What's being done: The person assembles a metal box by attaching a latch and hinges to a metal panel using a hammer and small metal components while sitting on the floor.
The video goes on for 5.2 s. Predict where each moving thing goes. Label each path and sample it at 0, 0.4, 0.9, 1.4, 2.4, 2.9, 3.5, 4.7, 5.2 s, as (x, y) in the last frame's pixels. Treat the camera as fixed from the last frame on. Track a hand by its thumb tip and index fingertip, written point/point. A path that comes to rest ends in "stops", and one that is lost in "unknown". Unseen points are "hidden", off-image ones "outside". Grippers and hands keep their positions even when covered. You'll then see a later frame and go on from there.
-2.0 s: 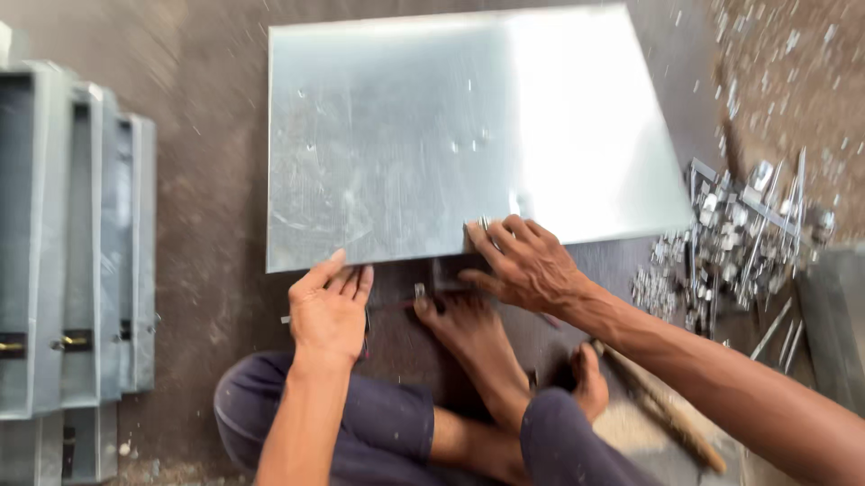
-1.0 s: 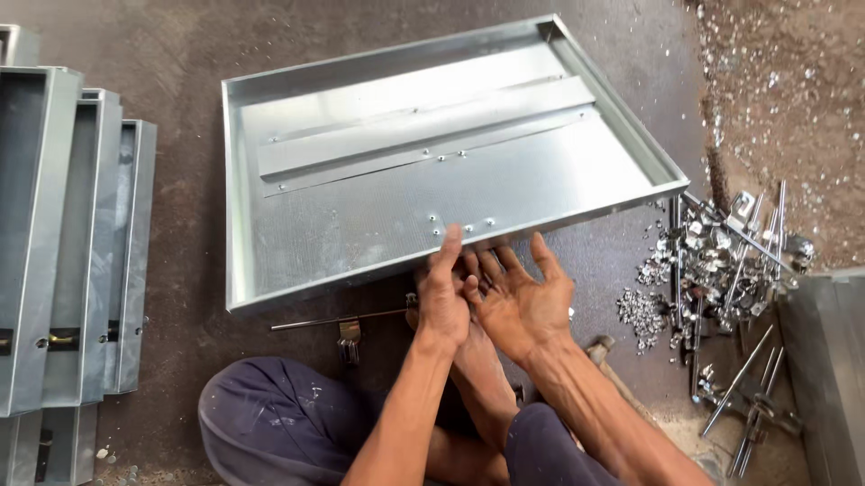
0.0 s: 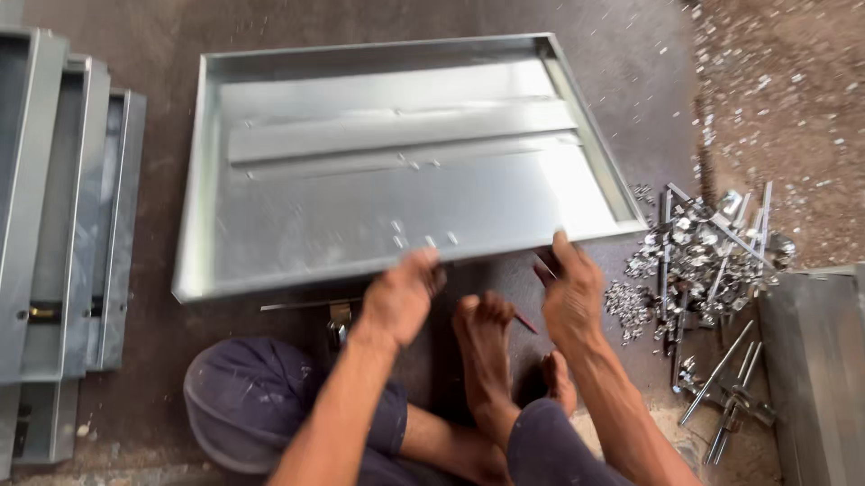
galvanized metal door panel: (399, 159) (387, 165) (377, 181) (390, 168) (406, 152) (427, 149) (449, 148) (432, 148) (432, 148)
wooden-handled hammer: (609, 360) (614, 366) (619, 370) (525, 298) (704, 385) (567, 162) (551, 240) (643, 345) (637, 307)
left hand: (426, 251)/(428, 249) (442, 288)/(441, 270) (438, 284)/(425, 257) (438, 282)/(432, 261) (438, 279)/(415, 244) (445, 255)/(438, 263) (460, 257)/(443, 240) (545, 301)/(537, 288) (543, 291)/(544, 265)
right hand: (557, 243)/(548, 236) (542, 257)/(544, 262) (620, 407)/(635, 399) (547, 351)/(544, 350) (544, 346)/(545, 323) (535, 235)/(561, 230) (563, 328)/(554, 334) (638, 416)/(649, 419) (616, 277)/(623, 274)

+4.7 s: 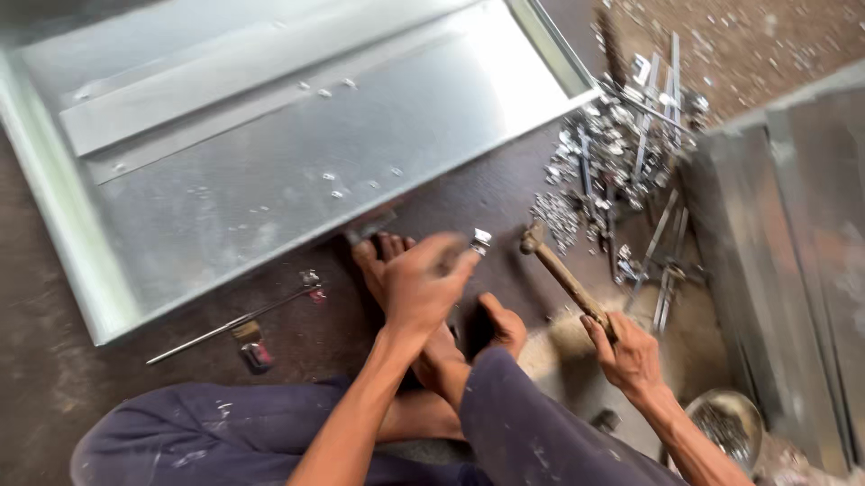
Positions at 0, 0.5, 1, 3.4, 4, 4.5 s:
galvanized metal door panel: (277, 101) (277, 101) (277, 101) outside (337, 140) (322, 141)
wooden-handled hammer: (570, 286) (548, 264) (548, 264) (548, 264) hidden hidden
small metal latch staple: (480, 242) (467, 232) (457, 219) outside hidden hidden
left hand: (464, 255)/(454, 242) (463, 241)/(458, 210) (454, 232)/(451, 224) (81, 9)/outside (309, 295)/(329, 275) (385, 309)/(386, 293)
right hand: (589, 328)/(600, 325) (542, 193)/(548, 187) (520, 201)/(520, 195) (224, 25)/outside (413, 258)/(403, 259) (452, 255)/(468, 226)

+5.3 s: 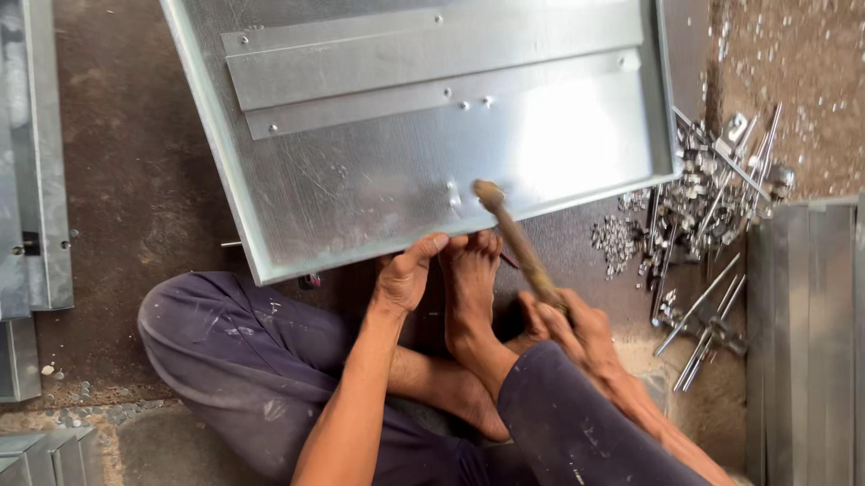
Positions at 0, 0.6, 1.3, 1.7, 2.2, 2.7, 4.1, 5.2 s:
galvanized metal door panel: (439, 88) (444, 94) (453, 89) (449, 92) (448, 84) (453, 37) (454, 60) (446, 59)
wooden-handled hammer: (524, 254) (516, 234) (517, 246) (530, 255) (548, 237) hidden (527, 248) (567, 268)
steel anvil block: hidden hidden hidden hidden hidden (457, 197) (416, 197) (416, 197)
left hand: (439, 239)/(443, 229) (439, 239)/(442, 232) (443, 233)/(444, 223) (438, 236)/(439, 222) (423, 169)/(436, 164) (406, 135)/(413, 138) (309, 167)/(267, 179) (335, 211)/(304, 116)
right hand: (548, 305)/(545, 297) (530, 278)/(526, 293) (552, 283)/(544, 268) (551, 302)/(550, 294) (528, 253)/(551, 220) (447, 196)/(453, 170) (531, 288)/(526, 301) (578, 303)/(588, 308)

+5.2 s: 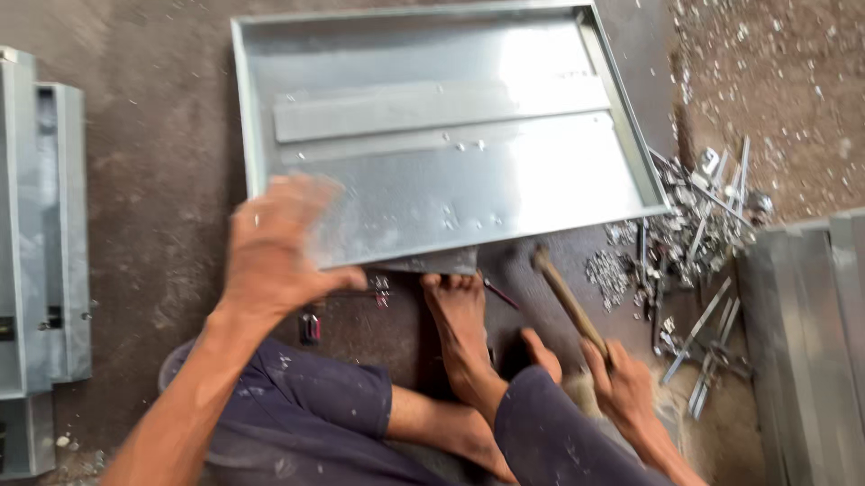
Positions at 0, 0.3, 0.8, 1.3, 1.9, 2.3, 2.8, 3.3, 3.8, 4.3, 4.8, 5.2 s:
galvanized metal door panel: (443, 128) (483, 68) (511, 95) (461, 160) stops
wooden-handled hammer: (570, 308) (530, 259) (561, 293) (595, 329) stops
sliding latch bolt with hasp: (312, 316) (312, 316) (312, 316) (283, 305) (271, 250) (358, 317) (343, 230) (430, 148) (397, 126) stops
small metal latch staple: hidden hidden (348, 37) (377, 178) stops
small metal bolt guide bracket: hidden hidden (325, 13) (357, 144) stops
left hand: (348, 270)/(320, 189) (438, 267)/(460, 170) (287, 168)/(339, 200) (347, 299)/(360, 275) (295, 232)/(288, 216) (382, 295)/(387, 286) (414, 234)/(420, 232) (509, 156)/(513, 153) (428, 132)/(429, 123) (434, 135)/(431, 126) stops
right hand: (583, 344)/(594, 348) (538, 315)/(546, 298) (569, 288)/(523, 227) (539, 339)/(531, 349) (631, 264)/(627, 245) (641, 242)/(645, 236) (624, 213)/(632, 213) (631, 213)/(634, 212) (583, 121)/(578, 118) (441, 115)/(439, 119) (436, 119)/(441, 112) (458, 103)/(454, 100)

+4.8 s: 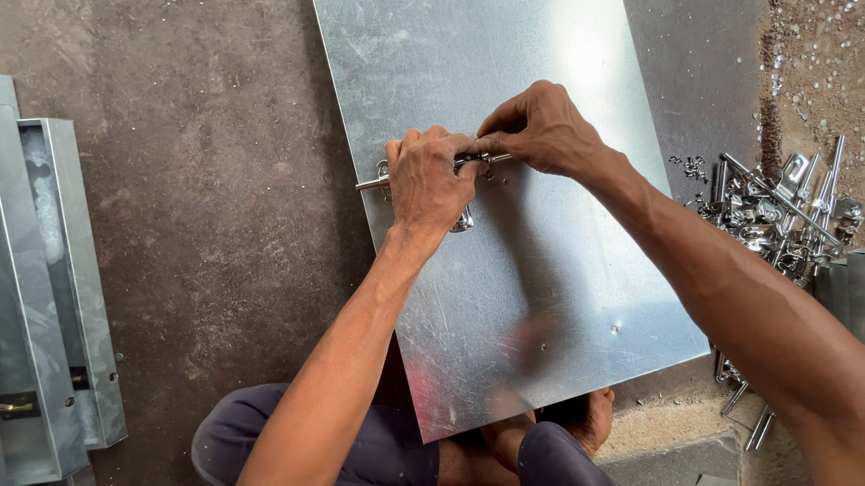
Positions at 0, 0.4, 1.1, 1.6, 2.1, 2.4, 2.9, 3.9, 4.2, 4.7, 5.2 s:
galvanized metal door panel: (503, 186) (503, 186) (503, 186) (511, 178) (630, 151) (672, 76) (419, 196) (379, 120) (398, 174) (390, 203) (394, 188)
wooden-handled hammer: (653, 366) (653, 366) (653, 366) (653, 366) (653, 366) (653, 366) (653, 366) (653, 366) (600, 279) (648, 369) (516, 237)
sliding latch bolt with hasp: (449, 167) (448, 166) (444, 167) (451, 169) outside (602, 203) (513, 322) (446, 216) (481, 310) (499, 337) hidden
left hand: (483, 164)/(478, 149) (480, 164)/(482, 154) (476, 164)/(483, 154) (410, 253)/(388, 214) (689, 413)/(729, 40) (628, 375)/(789, 350) (431, 391)/(447, 371) (366, 168)/(381, 145) (394, 242)/(407, 218) (413, 277)/(422, 254) (401, 254)/(405, 231)
right hand: (483, 145)/(486, 133) (516, 132)/(507, 125) (492, 171)/(490, 175) (498, 174)/(500, 152) (785, 65)/outside (564, 224)/(542, 196) (522, 255)/(475, 251) (443, 248)/(453, 211) (576, 295)/(601, 267) (676, 433)/(672, 424) (554, 319)/(556, 344)

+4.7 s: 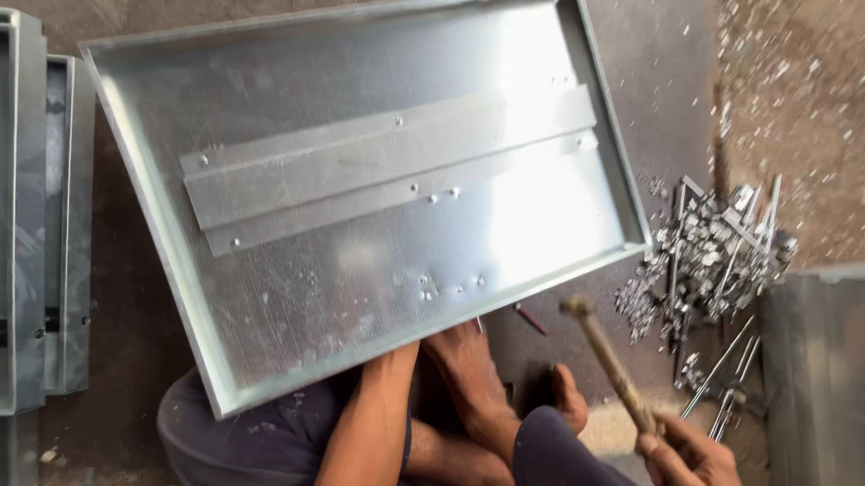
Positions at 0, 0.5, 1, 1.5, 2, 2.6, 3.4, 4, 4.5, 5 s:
galvanized metal door panel: (385, 189) (392, 174) (396, 169) (397, 167) (444, 170) (451, 172) (472, 157) (481, 158) (495, 170) outside
wooden-handled hammer: (615, 371) (514, 223) (518, 229) (520, 234) (630, 198) (620, 198) (694, 266) (558, 284) (597, 315) (597, 315)
sliding latch bolt with hasp: (478, 324) hidden hidden hidden (512, 316) (520, 313) (520, 313) (520, 313) (571, 301) hidden
left hand: (403, 254)/(411, 237) (394, 229)/(398, 214) (390, 231)/(393, 217) (388, 225)/(389, 210) (446, 234)/(444, 217) (549, 357)/(517, 274) (456, 301)/(505, 225) (454, 306)/(507, 231) (502, 275)/(526, 258) unknown
right hand: (641, 414)/(637, 411) (534, 285)/(534, 316) (562, 301)/(554, 321) (538, 288)/(549, 314) (586, 288)/(611, 273) (580, 277)/(608, 263) (645, 301)/(619, 312) (575, 343)/(574, 339) (653, 346)/(704, 313) (585, 415)/(606, 354)

